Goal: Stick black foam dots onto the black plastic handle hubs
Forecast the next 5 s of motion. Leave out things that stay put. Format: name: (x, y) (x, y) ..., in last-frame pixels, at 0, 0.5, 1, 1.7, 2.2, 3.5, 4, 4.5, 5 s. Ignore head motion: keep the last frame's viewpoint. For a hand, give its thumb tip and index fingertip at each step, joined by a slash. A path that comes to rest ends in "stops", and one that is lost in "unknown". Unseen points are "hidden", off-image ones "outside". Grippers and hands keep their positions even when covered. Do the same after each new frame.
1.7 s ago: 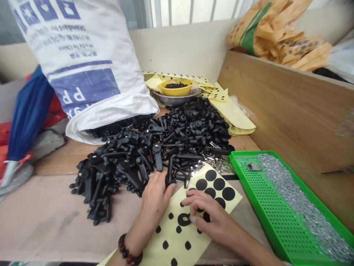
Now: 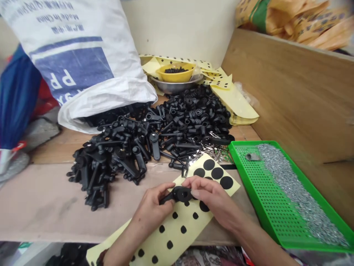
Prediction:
yellow backing sheet of foam dots: (171, 224) (171, 224) (171, 224) (171, 224) (171, 224) (181, 234) (167, 226) (168, 221) (173, 220)
black plastic handle: (174, 195) (174, 198) (175, 199) (175, 199) (175, 203) hidden hidden hidden hidden
black foam ring: (184, 194) (182, 197) (181, 198) (182, 199) (180, 203) hidden hidden hidden hidden
black foam ring with tabs: (190, 183) (190, 183) (190, 183) (190, 183) (190, 183) (190, 183) (190, 183) (189, 187) (190, 193)
left hand: (173, 202)/(178, 187) (176, 205)/(184, 192) (173, 205)/(186, 193) (181, 200)/(182, 194) (181, 198)/(182, 198) (184, 236)/(182, 233) (186, 208)/(187, 197) (187, 202)/(188, 192) (156, 201)/(161, 193)
right hand: (191, 193)/(197, 197) (190, 195)/(196, 200) (188, 196)/(194, 201) (187, 197)/(192, 201) (190, 195)/(184, 197) (195, 205)/(195, 199) (197, 190)/(191, 191) (196, 186)/(194, 193) (196, 192)/(199, 198)

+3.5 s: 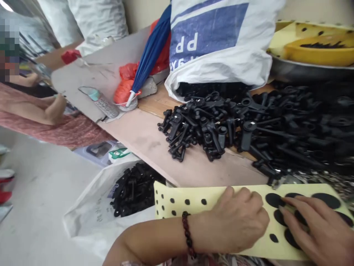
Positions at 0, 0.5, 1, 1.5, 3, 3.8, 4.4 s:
yellow backing sheet of foam dots: (246, 218) (228, 201) (228, 199) (233, 202) stops
black foam ring with tabs: (274, 199) (274, 199) (269, 188) (272, 193) (305, 186) (270, 187) (271, 193)
black plastic handle: hidden hidden hidden hidden (231, 183) (208, 172) (208, 172)
left hand: (260, 222)/(253, 219) (263, 202)/(268, 194) (264, 198)/(270, 191) (243, 174)/(250, 171) (238, 173)/(248, 173) (278, 186)/(258, 190) (273, 189)/(256, 202)
right hand: (277, 208)/(275, 203) (291, 196)/(280, 192) (293, 192)/(286, 197) (296, 197)/(299, 205) (342, 191)/(339, 198) (308, 189)/(304, 196) (305, 198)/(303, 206)

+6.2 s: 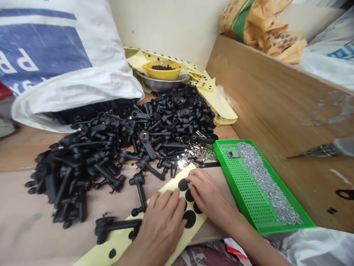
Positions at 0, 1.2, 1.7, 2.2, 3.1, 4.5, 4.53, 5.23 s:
yellow backing sheet of foam dots: (158, 225) (149, 231) (155, 242) (155, 242) (155, 242) (155, 242) (155, 242) (151, 245)
black plastic handle: (116, 226) (116, 226) (109, 235) (108, 238) (162, 208) (165, 208) (165, 208) hidden
black foam ring: (183, 185) (174, 194) (177, 206) (162, 240) (175, 215) (169, 213) (170, 213) hidden
left hand: (184, 214)/(185, 201) (188, 221)/(188, 208) (111, 232)/(108, 222) (111, 236)/(108, 212) (162, 211)/(165, 196) (170, 204)/(172, 200) (170, 204)/(171, 200) unknown
right hand: (191, 184)/(186, 188) (187, 192)/(187, 201) (192, 196)/(192, 204) (180, 211)/(186, 218) (183, 198)/(189, 207) (179, 203)/(177, 208) (180, 201)/(175, 205) (188, 208)/(182, 211)

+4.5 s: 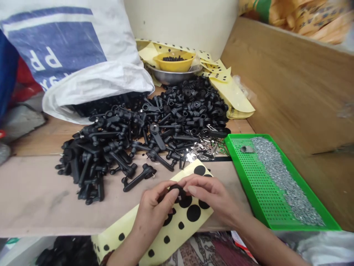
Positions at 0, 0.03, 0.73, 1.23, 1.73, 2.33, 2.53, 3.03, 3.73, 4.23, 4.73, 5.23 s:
black plastic handle: (138, 178) (138, 178) (138, 178) (138, 178) (138, 178) (140, 175) (142, 171) (169, 186) (174, 191) (175, 192) stops
black foam ring: (196, 191) (196, 191) (196, 191) (196, 191) (197, 188) (197, 193) (198, 202) (182, 192) (181, 190) (182, 193) stops
right hand: (187, 189)/(185, 194) (188, 188)/(183, 191) (195, 196)/(190, 198) (204, 189)/(197, 190) (205, 184)/(200, 187) (206, 196)/(207, 203) (208, 199)/(211, 207) (191, 188)/(196, 196) (188, 188)/(195, 194) (190, 190)/(198, 196) stops

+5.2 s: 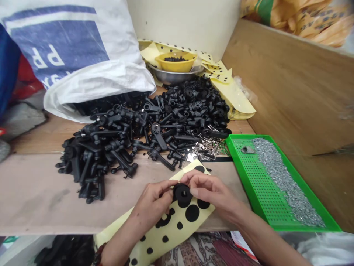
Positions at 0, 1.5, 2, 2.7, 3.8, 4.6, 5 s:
yellow backing sheet of foam dots: (161, 222) (161, 222) (161, 222) (161, 222) (163, 220) (158, 220) (158, 215)
left hand: (174, 192)/(183, 185) (174, 191)/(182, 188) (177, 194)/(183, 193) (184, 195)/(177, 192) (158, 241)/(167, 222) (200, 212)/(203, 203) (185, 213)/(192, 206)
right hand: (191, 191)/(198, 198) (189, 191)/(196, 197) (188, 193)/(192, 197) (199, 187)/(190, 184) (216, 198)/(211, 200) (212, 198)/(210, 206) (211, 209)/(214, 219)

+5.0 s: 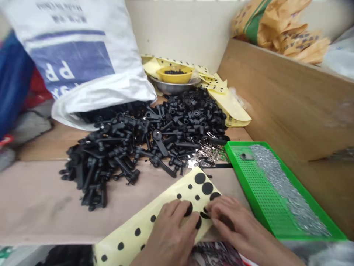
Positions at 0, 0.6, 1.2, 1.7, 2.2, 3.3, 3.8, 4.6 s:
yellow backing sheet of foam dots: (160, 222) (180, 213) stops
black foam ring: (205, 214) (196, 209) (197, 205) (197, 205) (197, 204) (210, 188) (204, 190) (190, 192)
black plastic handle: (163, 165) (164, 168) (173, 175) (170, 175) (157, 171) (176, 187) (177, 183) (180, 192)
left hand: (187, 220)/(194, 213) (160, 168)/(156, 156) (159, 175)/(167, 169) (159, 180)/(163, 172) (154, 182)/(155, 184) (178, 193)/(177, 182) (176, 188)/(179, 190) (183, 198)/(185, 186)
right hand: (213, 216)/(217, 226) (204, 205)/(208, 214) (204, 202)/(211, 209) (202, 202)/(209, 208) (203, 202)/(210, 209) (210, 184)/(214, 191) (208, 187)/(212, 193) (199, 191)/(205, 197)

